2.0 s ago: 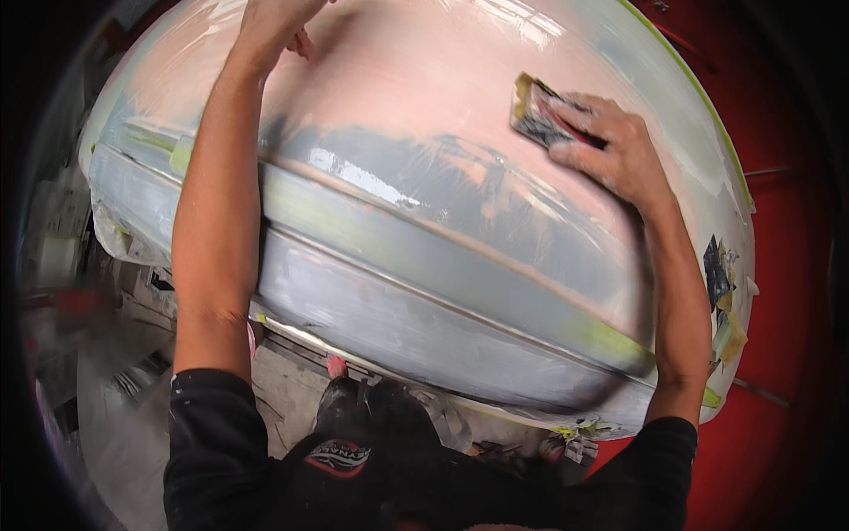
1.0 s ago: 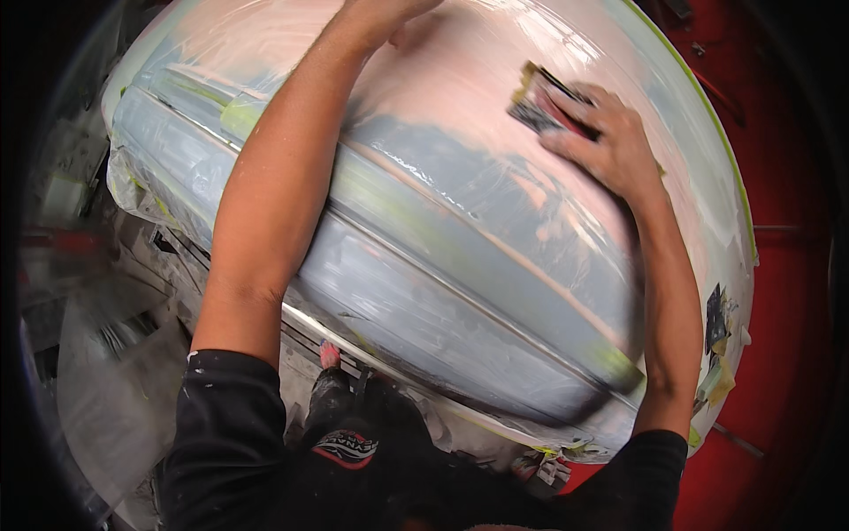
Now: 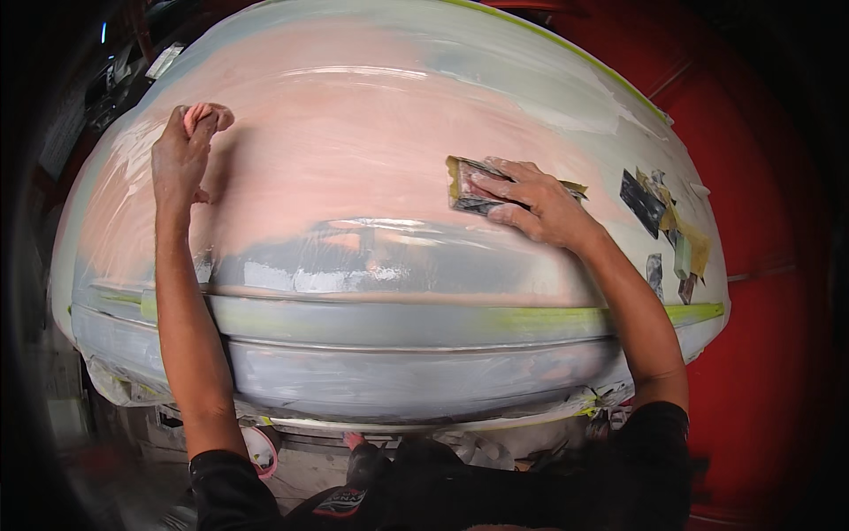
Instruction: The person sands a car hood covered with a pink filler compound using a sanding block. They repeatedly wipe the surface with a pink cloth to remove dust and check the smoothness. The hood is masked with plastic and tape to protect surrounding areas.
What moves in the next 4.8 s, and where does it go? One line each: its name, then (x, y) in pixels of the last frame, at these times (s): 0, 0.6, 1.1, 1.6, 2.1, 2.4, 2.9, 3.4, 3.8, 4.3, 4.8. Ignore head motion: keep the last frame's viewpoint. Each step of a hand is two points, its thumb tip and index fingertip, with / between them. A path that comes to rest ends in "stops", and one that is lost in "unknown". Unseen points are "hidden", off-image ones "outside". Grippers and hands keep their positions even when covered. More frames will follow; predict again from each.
sanding block wrapped in sandpaper: (483, 189) (474, 162) (483, 173) (438, 161) (415, 135) (397, 135) (433, 105) (394, 92) (343, 78) (482, 114) (386, 87)
pink cloth: (207, 119) (229, 113) (225, 116) (224, 119) (236, 110) (223, 111) (216, 112) (213, 116) (254, 104) (230, 122) (221, 128)
left hand: (211, 115)/(201, 122) (228, 109)/(218, 111) (225, 109)/(220, 113) (224, 117)/(219, 122) (234, 114)/(220, 121) (224, 118)/(210, 123) (228, 115)/(215, 120) (214, 123)/(201, 130) (254, 114)/(238, 117) (234, 127)/(217, 130) (234, 128)/(219, 133)
right hand: (476, 206)/(460, 172) (486, 176)/(472, 145) (489, 188)/(479, 151) (451, 173)/(439, 138) (426, 154)/(415, 120) (409, 152)/(399, 120) (443, 123)/(436, 95) (407, 107)/(398, 83) (353, 95)/(352, 73) (471, 136)/(468, 103) (403, 105)/(401, 80)

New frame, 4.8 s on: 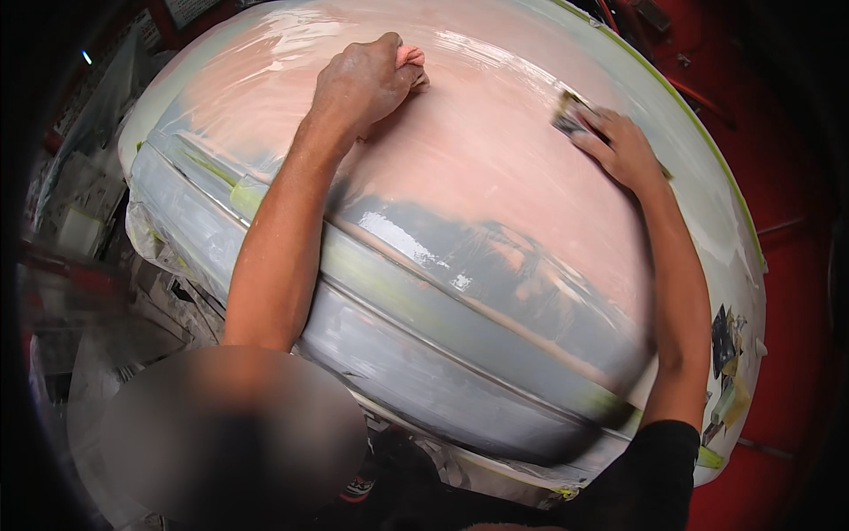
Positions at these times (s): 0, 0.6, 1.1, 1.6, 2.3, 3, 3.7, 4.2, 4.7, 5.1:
sanding block wrapped in sandpaper: (577, 117) (554, 105) (523, 73) (509, 74) (456, 86) (474, 79) (503, 85) (525, 90) (532, 78) (618, 170)
pink cloth: (411, 60) (416, 55) (431, 58) (413, 40) (384, 15) outside outside outside (386, 1) (395, 5)
left hand: (427, 68)/(404, 63) (419, 62)/(398, 60) (433, 68)/(415, 64) (426, 56)/(406, 53) (374, 3)/(372, 11) outside outside outside outside (408, 4)/(394, 6)
right hand: (587, 144)/(592, 118) (560, 124)/(566, 101) (528, 94)/(536, 73) (510, 91)/(522, 69) (459, 116)/(471, 87) (455, 104)/(464, 75) (417, 86)/(425, 67) (406, 85)/(435, 75) (434, 63)/(449, 53) (605, 185)/(624, 160)

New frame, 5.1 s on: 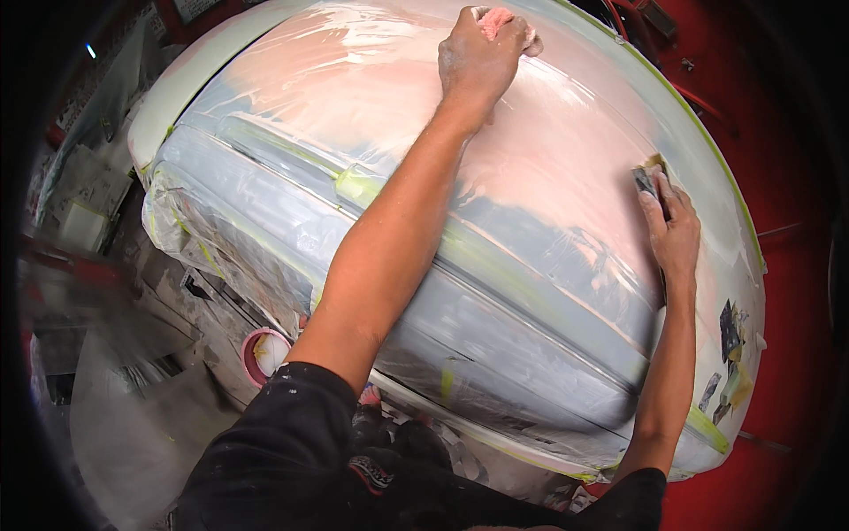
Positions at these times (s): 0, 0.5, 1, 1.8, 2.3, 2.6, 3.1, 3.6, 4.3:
sanding block wrapped in sandpaper: (654, 186) (702, 203) (726, 214) (708, 206) (710, 219) (710, 220) (708, 215) stops
pink cloth: (501, 25) (493, 68) (505, 93) (525, 140) (426, 13) (532, 51) (647, 248) (625, 223) (625, 223)
left hand: (512, 27)/(489, 23) (514, 81)/(490, 72) (666, 240)/(661, 223) (543, 158)/(547, 133) (433, 15)/(420, 13) (542, 60)/(527, 50) (653, 266)/(657, 229) (555, 95)/(540, 64) (509, 178)/(516, 124)
right hand: (645, 198)/(658, 177) (692, 202)/(706, 190) (716, 206)/(734, 199) (694, 209)/(716, 194) (703, 223)/(718, 210) (702, 224)/(718, 210) (701, 219)/(717, 204) stops

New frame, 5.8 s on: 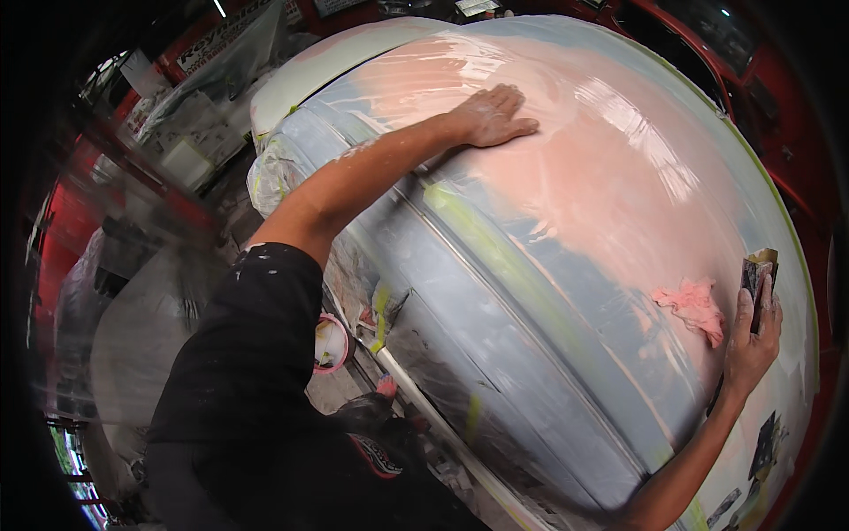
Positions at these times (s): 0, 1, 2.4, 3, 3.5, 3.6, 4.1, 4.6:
sanding block wrapped in sandpaper: (756, 285) (666, 274) (565, 202) (558, 152) (545, 206) (549, 143) (532, 166) (562, 184)
left hand: (534, 127)/(516, 95) (437, 126)/(433, 119) (457, 167)/(453, 143) stops
right hand: (750, 296)/(766, 275) (650, 296)/(661, 258) (552, 218)/(566, 188) (546, 170)/(559, 147) (532, 222)/(540, 192) (539, 163)/(550, 142) (522, 188)/(530, 162) (549, 206)/(561, 177)

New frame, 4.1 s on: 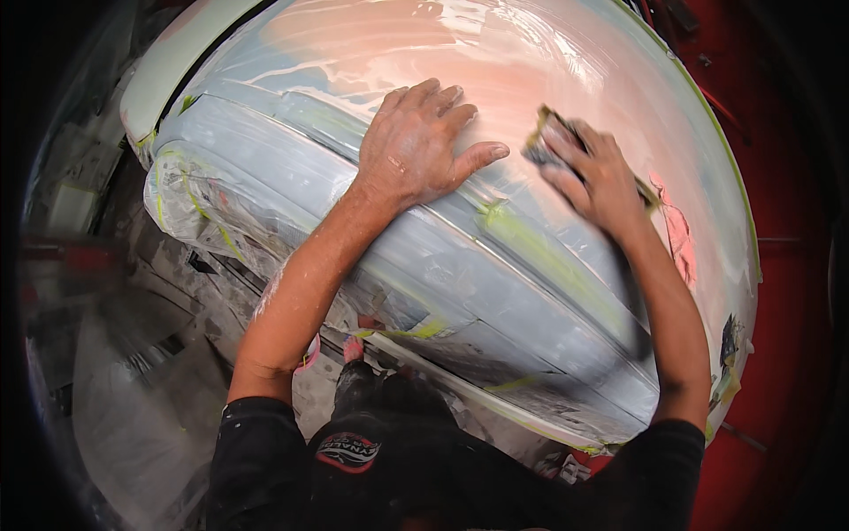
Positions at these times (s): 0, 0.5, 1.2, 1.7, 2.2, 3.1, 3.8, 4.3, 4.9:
sanding block wrapped in sandpaper: (560, 146) (585, 162) (554, 47) (542, 76) (528, 115) (581, 161) (601, 98) (597, 116) (613, 111)
left hand: (496, 147)/(468, 108) (488, 149)/(460, 109) (510, 157)/(476, 119) (506, 159)/(471, 119) (501, 153)/(468, 117) (486, 154)/(457, 117) (496, 168)/(466, 122) (488, 171)/(462, 119) (496, 175)/(468, 123)
right hand: (553, 174)/(553, 139) (574, 187)/(581, 153) (547, 58)/(555, 45) (540, 104)/(542, 75) (536, 154)/(531, 118) (570, 171)/(578, 140) (593, 106)/(604, 94) (590, 122)/(601, 107) (605, 117)/(617, 109)

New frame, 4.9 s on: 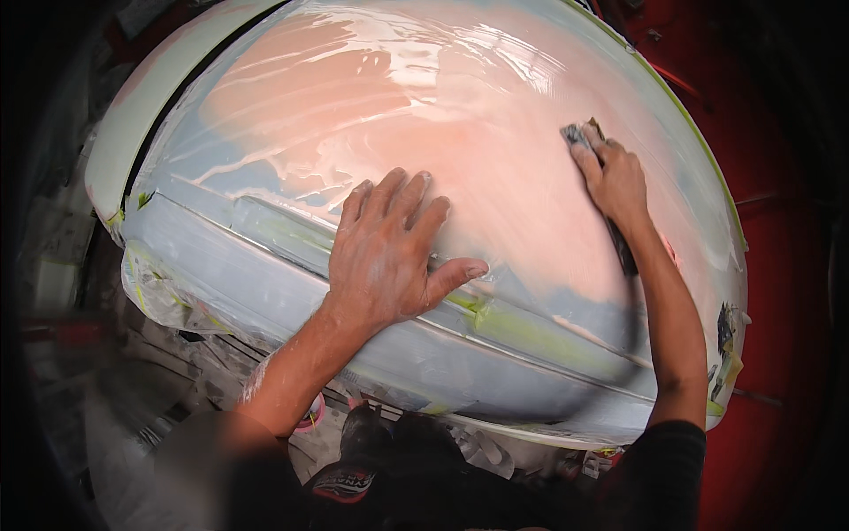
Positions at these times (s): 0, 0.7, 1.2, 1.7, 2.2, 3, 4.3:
sanding block wrapped in sandpaper: (585, 143) (597, 119) (595, 129) (586, 131) (542, 205) (523, 192) (587, 186)
left hand: (477, 265)/(438, 204) (477, 256)/(443, 197) (475, 251)/(444, 194) (477, 259)/(445, 199) (459, 233)/(431, 186) (585, 166)/(527, 111) (588, 215)/(610, 191)
right hand: (579, 154)/(589, 139) (585, 122)/(598, 121) (588, 136)/(596, 126) (580, 137)/(587, 122) (526, 232)/(542, 185) (642, 256)/(654, 239) (667, 267)/(671, 260)

